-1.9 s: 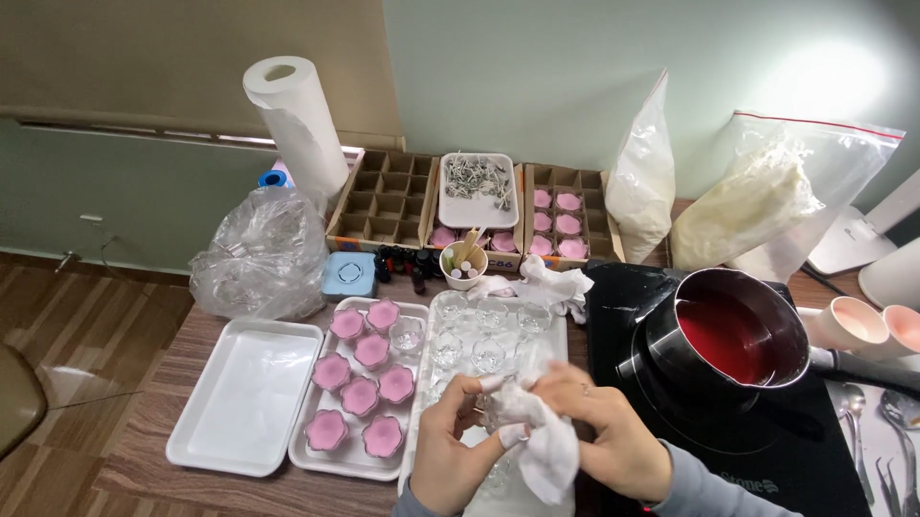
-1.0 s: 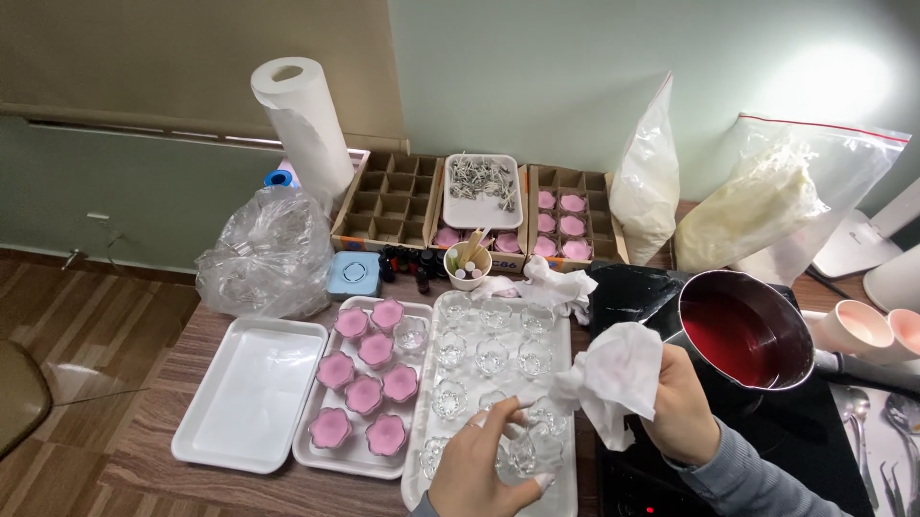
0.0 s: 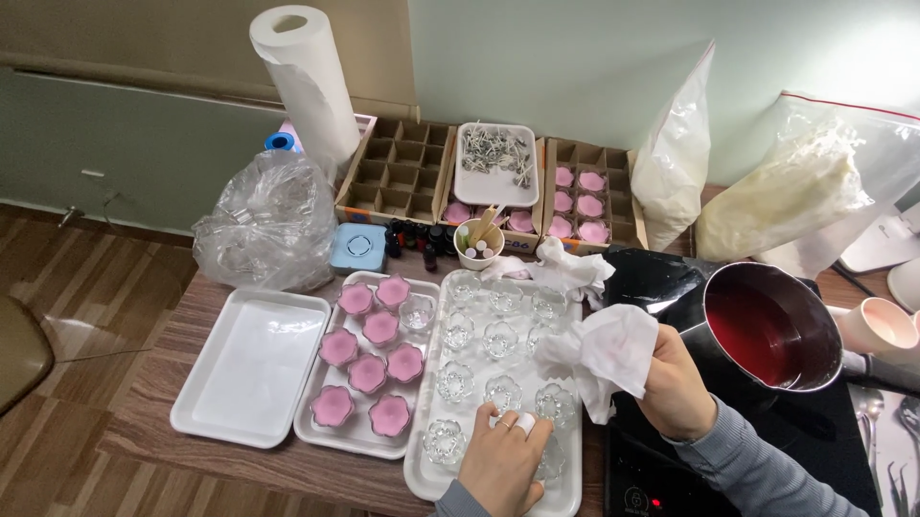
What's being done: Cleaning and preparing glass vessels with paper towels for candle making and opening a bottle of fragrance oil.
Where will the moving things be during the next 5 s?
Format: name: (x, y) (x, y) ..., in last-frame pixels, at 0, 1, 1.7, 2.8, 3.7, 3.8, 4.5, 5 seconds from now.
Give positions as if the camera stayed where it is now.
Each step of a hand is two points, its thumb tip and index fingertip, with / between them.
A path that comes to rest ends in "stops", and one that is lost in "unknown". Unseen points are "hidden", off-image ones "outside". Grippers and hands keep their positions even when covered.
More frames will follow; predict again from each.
crumpled white paper towel: (609, 355) (581, 376) (576, 389) (583, 373) (562, 383) (559, 381) (593, 351) (564, 350)
clear flower-shaped glass vessel: (546, 455) (555, 419) (539, 388) (555, 413) (530, 396) (527, 397) (545, 444) (541, 444)
left hand: (527, 481)/(543, 424) (551, 445)/(515, 367) (548, 431)/(551, 402) (544, 438)/(554, 430) (529, 420)/(528, 405) (538, 429)/(536, 411) (544, 470)/(540, 464) (537, 463)/(533, 465)
right hand: (605, 350)/(591, 336) (576, 374)/(542, 356) (565, 396)/(560, 356) (570, 375)/(546, 366) (563, 389)/(536, 359) (560, 386)/(529, 361) (600, 331)/(563, 324) (572, 332)/(550, 329)

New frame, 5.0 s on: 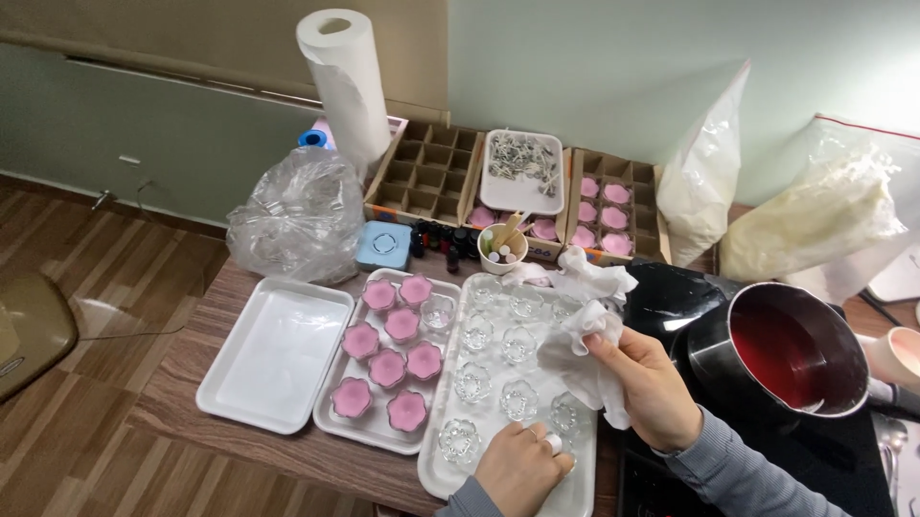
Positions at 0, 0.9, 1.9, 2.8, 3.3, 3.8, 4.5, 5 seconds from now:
crumpled white paper towel: (586, 356) (479, 263) (488, 335) (516, 358) (532, 372) (555, 359) (594, 352) (723, 393)
clear glass vessel with wax residue: (437, 313) (437, 313) (445, 317) (496, 340) (494, 336) (489, 335) (594, 395) (717, 446)
left hand: (551, 468)/(547, 469) (421, 326)/(419, 283) (454, 334)/(433, 287) (500, 351)/(482, 314) (500, 348)/(481, 310) (506, 354)/(471, 308) (594, 426)/(587, 357) (723, 477)/(721, 399)
right hand: (596, 339)/(573, 335) (478, 261)/(472, 236) (501, 341)/(459, 314) (534, 375)/(494, 317) (532, 373)/(490, 311) (556, 357)/(533, 319) (626, 350)/(598, 344) (765, 422)/(750, 379)

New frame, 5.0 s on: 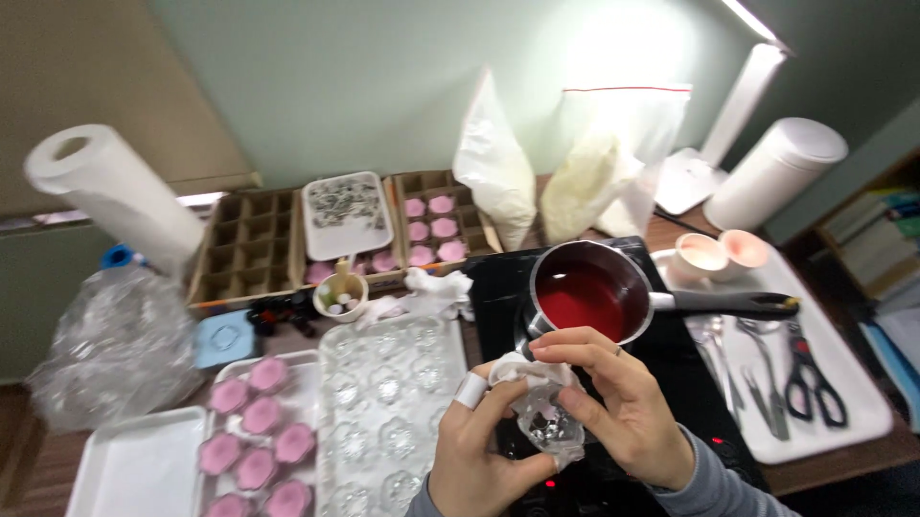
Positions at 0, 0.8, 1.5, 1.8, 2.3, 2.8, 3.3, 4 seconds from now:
crumpled white paper towel: (529, 378) (726, 405) (752, 374) (688, 345) (500, 310) (481, 306) (490, 313) (488, 317)
clear glass vessel with wax residue: (549, 422) (721, 437) (749, 407) (691, 392) (525, 348) (502, 339) (500, 344) (499, 352)
curved metal tweezers: (758, 398) (758, 398) (779, 366) (781, 364) (579, 372) (517, 356) (512, 350) (509, 352)
left hand: (555, 451)/(531, 382) (732, 473)/(709, 397) (756, 439)/(740, 376) (696, 420)/(680, 353) (540, 359)/(510, 328) (508, 348)/(479, 323) (511, 351)/(479, 329) (511, 361)/(477, 339)
right hand: (561, 392)/(540, 358) (791, 382)/(796, 377) (791, 375)/(787, 368) (805, 371)/(804, 347) (574, 367)/(573, 341) (525, 359)/(526, 349) (526, 357)/(521, 344) (523, 354)/(520, 342)

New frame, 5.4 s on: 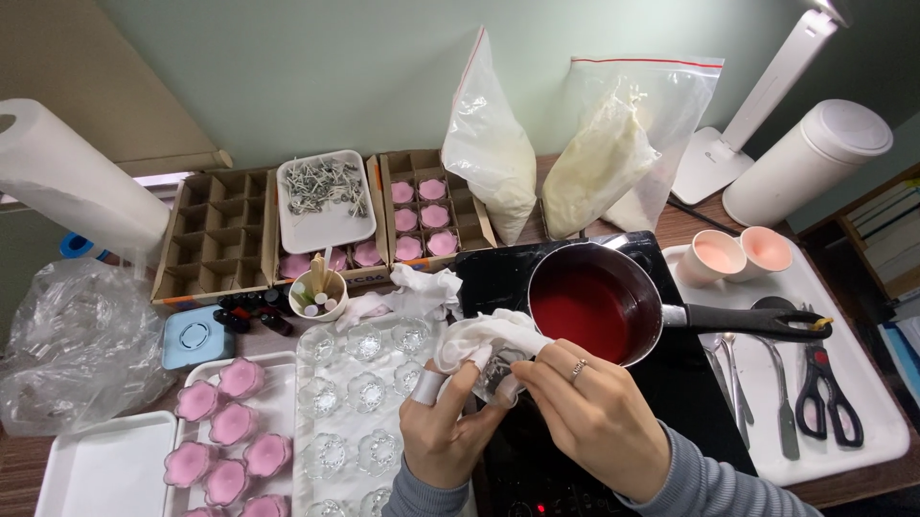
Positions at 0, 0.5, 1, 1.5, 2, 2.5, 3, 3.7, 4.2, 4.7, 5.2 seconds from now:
crumpled white paper towel: (486, 336) (487, 327) (567, 235) (658, 228) (651, 228) (640, 223) (596, 231) (599, 238) (593, 275) (602, 321) (597, 326)
clear glass vessel with wax residue: (500, 373) (502, 368) (561, 278) (580, 277) (598, 275) (614, 274) (584, 266) (586, 273) (593, 283) (589, 301) (586, 306)
curved metal tweezers: (510, 365) (512, 354) (590, 282) (663, 287) (657, 290) (657, 278) (653, 280) (644, 284) (645, 283) (620, 294) (614, 296)
left hand: (515, 383)/(479, 360) (512, 377)/(483, 345) (547, 280)/(569, 243) (620, 257)/(624, 244) (616, 256)/(621, 236) (606, 257)/(612, 240) (561, 253)/(592, 225) (572, 283)/(596, 238) (581, 312)/(582, 252) (580, 340)/(592, 285) (577, 342)/(589, 289)
right hand: (528, 385)/(522, 364) (531, 372)/(527, 351) (591, 280)/(595, 265) (635, 278)/(636, 267) (634, 284)/(631, 272) (634, 271)/(627, 256) (655, 289)/(645, 275) (643, 288)/(637, 275) (650, 286)/(651, 276) (638, 302)/(637, 289) (632, 308)/(631, 294)

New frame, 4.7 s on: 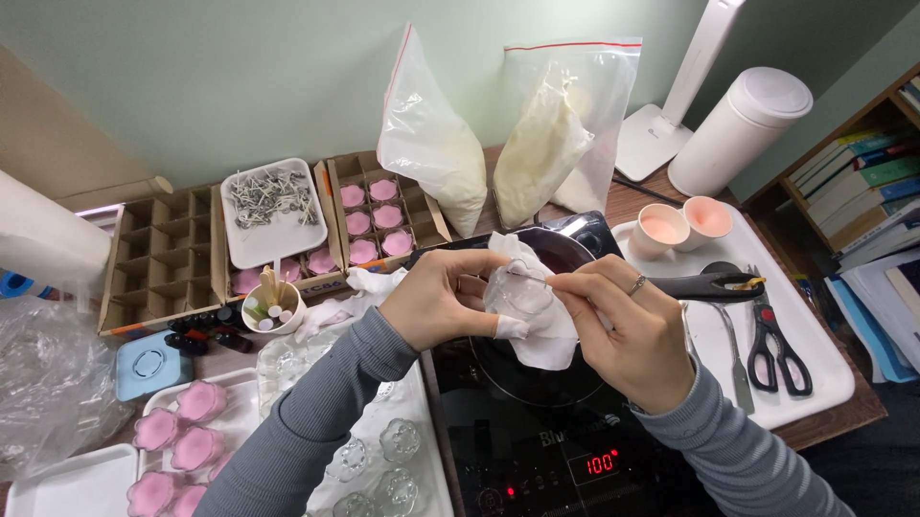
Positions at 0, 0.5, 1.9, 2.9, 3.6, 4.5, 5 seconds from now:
crumpled white paper towel: (535, 309) (530, 315) (506, 257) (549, 223) (537, 216) (496, 228) (499, 237)
clear glass vessel with wax residue: (520, 292) (518, 296) (494, 279) (536, 264) (529, 260) (495, 274) (501, 283)
curved metal tweezers: (543, 281) (538, 284) (542, 277) (573, 273) (567, 275) (600, 305) (598, 310)
left hand: (513, 330)/(524, 275) (511, 333)/(521, 279) (502, 310)/(500, 246) (516, 260)/(545, 241) (507, 257)/(528, 239) (476, 280)/(489, 241) (484, 301)/(494, 245)
right hand: (562, 287)/(557, 275) (557, 294)/(553, 281) (564, 287)/(559, 274) (563, 272)/(563, 261) (563, 278)/(564, 263) (613, 315)/(619, 306) (611, 319)/(619, 310)

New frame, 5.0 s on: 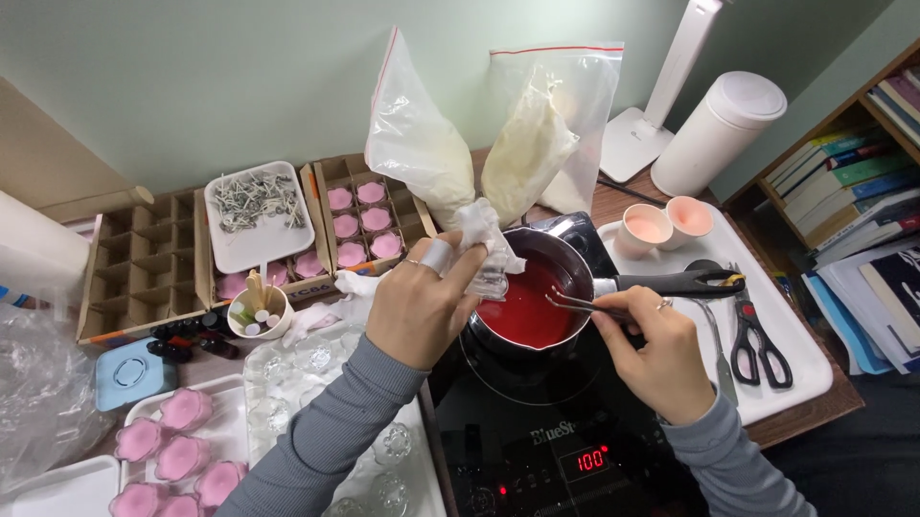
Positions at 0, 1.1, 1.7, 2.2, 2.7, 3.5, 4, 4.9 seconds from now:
crumpled white paper towel: (486, 237) (664, 334) (686, 405) (675, 407) (548, 383) (350, 483) (367, 478) (375, 452)
clear glass vessel with wax residue: (489, 281) (633, 329) (659, 398) (644, 396) (514, 385) (329, 502) (345, 492) (339, 467)
curved metal tweezers: (584, 306) (741, 346) (691, 338) (684, 341) stops
left hand: (473, 300)/(481, 245) (643, 366)/(628, 307) (672, 437)/(650, 376) (654, 435)/(635, 374) (531, 430)/(518, 358) outside/(348, 449) outside/(343, 445) (353, 480)/(353, 425)
right hand: (596, 315)/(603, 306) (761, 363)/(770, 343) (695, 352)/(705, 351) (708, 347)/(710, 339) (550, 375)/(536, 343) outside/(374, 509) (401, 508)/(364, 491) (412, 489)/(377, 466)

